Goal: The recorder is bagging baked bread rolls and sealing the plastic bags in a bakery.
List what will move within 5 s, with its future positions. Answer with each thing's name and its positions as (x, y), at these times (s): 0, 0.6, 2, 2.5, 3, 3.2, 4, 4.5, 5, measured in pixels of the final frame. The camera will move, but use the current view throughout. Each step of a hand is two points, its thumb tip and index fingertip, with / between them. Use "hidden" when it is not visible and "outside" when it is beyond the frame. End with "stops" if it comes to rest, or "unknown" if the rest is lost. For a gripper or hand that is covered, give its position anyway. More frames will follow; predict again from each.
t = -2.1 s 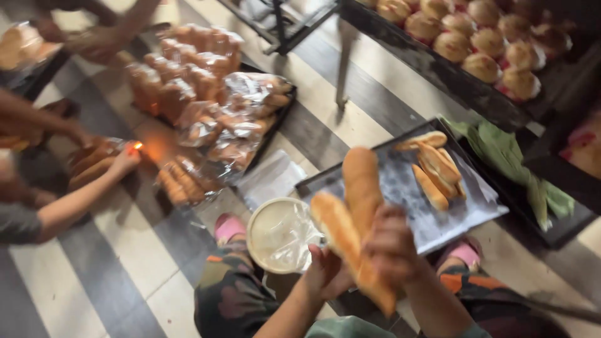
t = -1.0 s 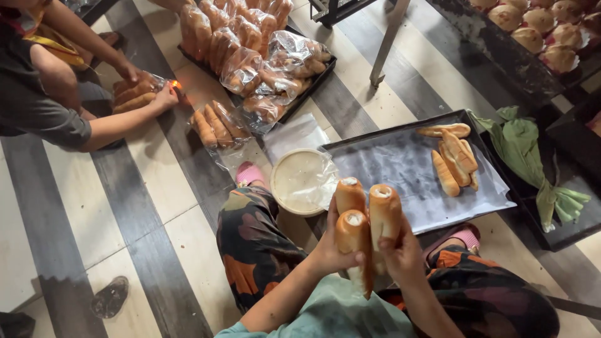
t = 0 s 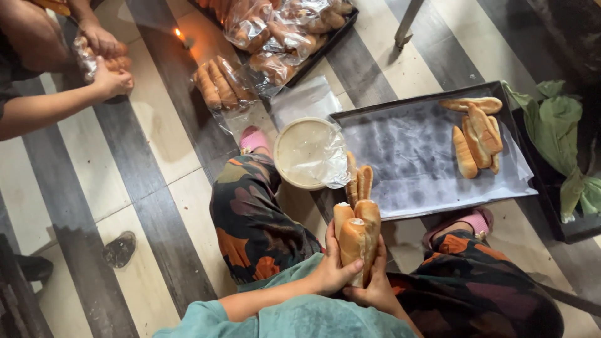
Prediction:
bunch of three bread rolls: (357, 237) (357, 205) (347, 193) (327, 162) (306, 158) (308, 157) (310, 158) (311, 160) (305, 156)
clear plastic bag: (321, 157) (321, 157) (319, 159) (329, 167) (302, 158) (306, 159) (303, 160) (304, 160) (308, 159)
left hand: (360, 264)/(333, 219) (365, 230)/(334, 189) (344, 208)/(347, 203) (367, 239)/(377, 233) (335, 198)/(336, 194) (334, 196)/(335, 193) (336, 195)/(335, 193) (332, 199)/(336, 193) (340, 206)/(339, 205)
right hand: (345, 289)/(378, 235) (370, 249)/(386, 188) (356, 209)/(346, 183) (315, 177)/(337, 148) (325, 165)/(333, 147) (328, 158)/(337, 145) (331, 163)/(326, 162) (327, 179)/(337, 166) (315, 197)/(306, 182)

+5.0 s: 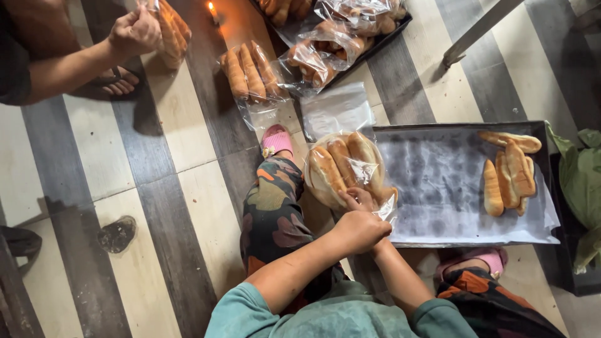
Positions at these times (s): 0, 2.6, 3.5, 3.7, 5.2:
pair of bread rolls: (505, 180) (422, 181) (402, 218) (396, 231) (396, 252)
left hand: (380, 232)/(378, 230) (352, 254)/(350, 251) (389, 201)/(397, 196) (385, 215)/(391, 205) (373, 249)/(394, 232)
right hand: (347, 213)/(340, 195) (412, 190)/(441, 181) (424, 219)/(398, 208) (411, 253)/(403, 227) (416, 289)/(439, 264)

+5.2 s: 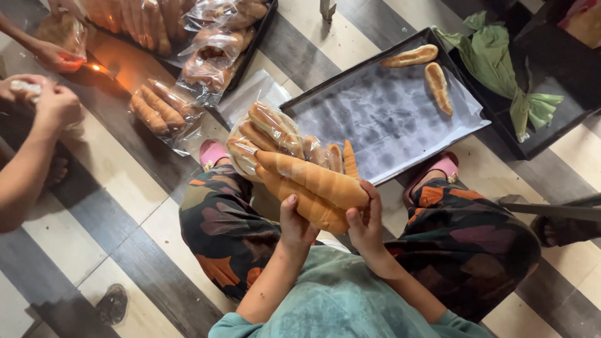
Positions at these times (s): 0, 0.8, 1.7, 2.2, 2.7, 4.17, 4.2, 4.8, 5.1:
bunch of three bread rolls: (265, 137) (265, 137) (265, 137) (265, 137) (265, 137) (265, 137) (265, 137) (265, 137) (258, 159)
clear plastic bag: (274, 143) (274, 143) (275, 150) (273, 152) (265, 148) (266, 152) (264, 151) (256, 150) (270, 153)
pair of bread rolls: (310, 190) (397, 214) (311, 169) (263, 154) (259, 162) stops
single bread roll: (350, 161) (350, 161) (350, 161) (350, 161) (350, 161) (350, 194) (343, 185) (273, 135) (264, 133)
left hand: (294, 197)/(312, 174) (334, 213)/(333, 196) (312, 198)/(309, 193) (308, 204)/(306, 202) (301, 208)/(300, 205) (316, 177)/(314, 176) (315, 177)/(314, 177) (311, 170)/(311, 170) (310, 178)/(302, 168)
right hand: (349, 213)/(364, 182) (411, 242)/(435, 215) (335, 196)/(350, 172) (275, 181)/(293, 149) (345, 184)/(343, 181) (362, 215)/(362, 195) (353, 207)/(354, 188) (303, 170)/(306, 157) (330, 174)/(333, 164)

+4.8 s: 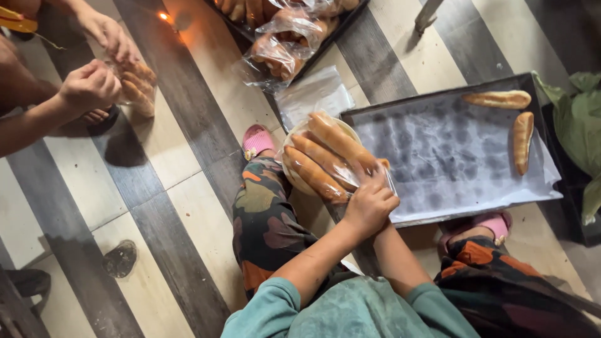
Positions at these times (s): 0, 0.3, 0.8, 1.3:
bunch of three bread rolls: (319, 164) (333, 171) (279, 131) (201, 115)
clear plastic bag: (333, 161) (344, 167) (264, 119) (203, 117)
pair of bread rolls: (317, 169) (322, 171) (269, 126) (195, 118)
single bread roll: (342, 143) (349, 147) (293, 117) (209, 100)
left hand: (391, 202)/(392, 202) (384, 208)/(379, 196) (221, 107)/(227, 98) (189, 121)/(189, 126)
right hand: (365, 188)/(370, 175) (391, 200)/(396, 190) (434, 231)/(436, 227) (395, 212)/(397, 210)

